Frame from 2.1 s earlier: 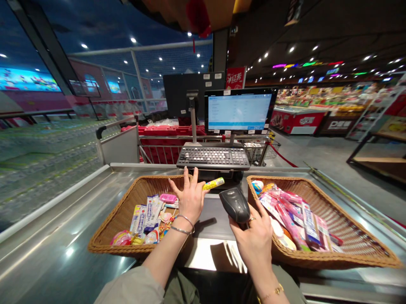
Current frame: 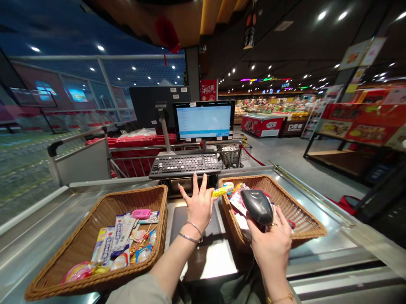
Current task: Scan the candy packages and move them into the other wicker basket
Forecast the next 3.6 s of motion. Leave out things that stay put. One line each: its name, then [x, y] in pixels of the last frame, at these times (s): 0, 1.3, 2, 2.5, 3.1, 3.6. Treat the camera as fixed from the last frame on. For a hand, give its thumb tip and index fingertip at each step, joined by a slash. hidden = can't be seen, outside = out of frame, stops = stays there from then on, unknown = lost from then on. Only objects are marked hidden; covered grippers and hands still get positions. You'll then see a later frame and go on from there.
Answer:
black barcode scanner: [257, 207] [294, 210] [267, 205] [217, 204] [193, 208] [186, 211]
small yellow candy stick pack: [220, 192] [260, 197] hidden hidden hidden hidden
left hand: [215, 195]/[214, 190] [242, 193]/[252, 182] [217, 199]/[214, 184] [178, 200]/[175, 189] [150, 220]/[150, 208] [133, 240]/[139, 222]
right hand: [249, 215]/[263, 207] [280, 212]/[288, 216] [255, 211]/[269, 208] [211, 214]/[220, 205] [186, 220]/[194, 212] [180, 222]/[186, 215]

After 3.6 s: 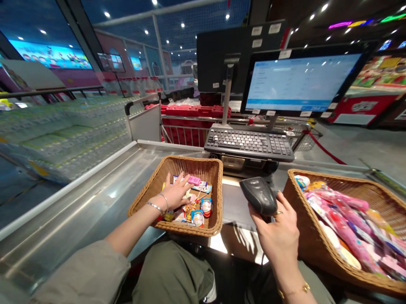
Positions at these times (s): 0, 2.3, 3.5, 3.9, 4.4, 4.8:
left hand: [191, 201]/[194, 187] [169, 193]/[168, 193] [182, 195]/[182, 187] [181, 192]/[186, 179] [178, 195]/[179, 187] [177, 195]/[180, 185]

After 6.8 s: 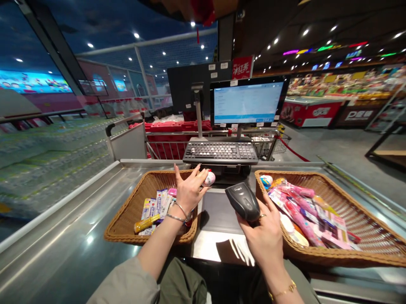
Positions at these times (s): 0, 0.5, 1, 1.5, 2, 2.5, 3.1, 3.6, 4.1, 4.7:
black barcode scanner: [243, 202] [239, 204] [239, 206] [238, 207] [240, 207] [262, 206] [298, 209] [326, 214] [358, 224] [405, 238]
white and red candy egg: [209, 178] [217, 179] [220, 179] [220, 177] [220, 177] [232, 177] [256, 181] [276, 184] [292, 193] [333, 221]
left hand: [209, 185]/[212, 171] [217, 186]/[220, 172] [220, 186]/[222, 172] [219, 184]/[222, 171] [220, 184]/[221, 170] [231, 185]/[235, 170] [255, 189]/[260, 173] [276, 194]/[280, 178] [293, 204]/[292, 185] [315, 220]/[314, 190]
right hand: [242, 213]/[245, 203] [243, 217]/[242, 203] [245, 219]/[243, 204] [244, 220]/[240, 205] [246, 220]/[243, 204] [262, 218]/[266, 202] [289, 218]/[304, 206] [311, 220]/[336, 212] unknown

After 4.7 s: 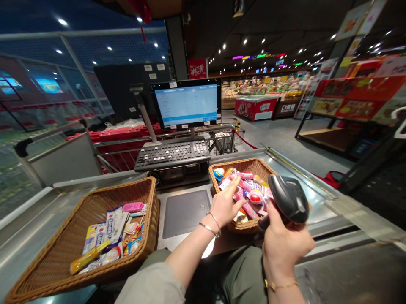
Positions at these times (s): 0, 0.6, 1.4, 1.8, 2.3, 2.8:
black barcode scanner: [289, 198] [256, 194] [183, 201] [169, 203] [164, 205] [164, 206]
left hand: [246, 201]/[243, 176] [218, 194]/[212, 174] [165, 202]/[156, 186] [136, 209]/[131, 196] [99, 246]/[103, 227] [84, 274]/[90, 249]
right hand: [268, 200]/[285, 205] [243, 201]/[259, 193] [180, 212]/[186, 200] [166, 216]/[171, 204] [160, 218]/[166, 208] [158, 219]/[166, 209]

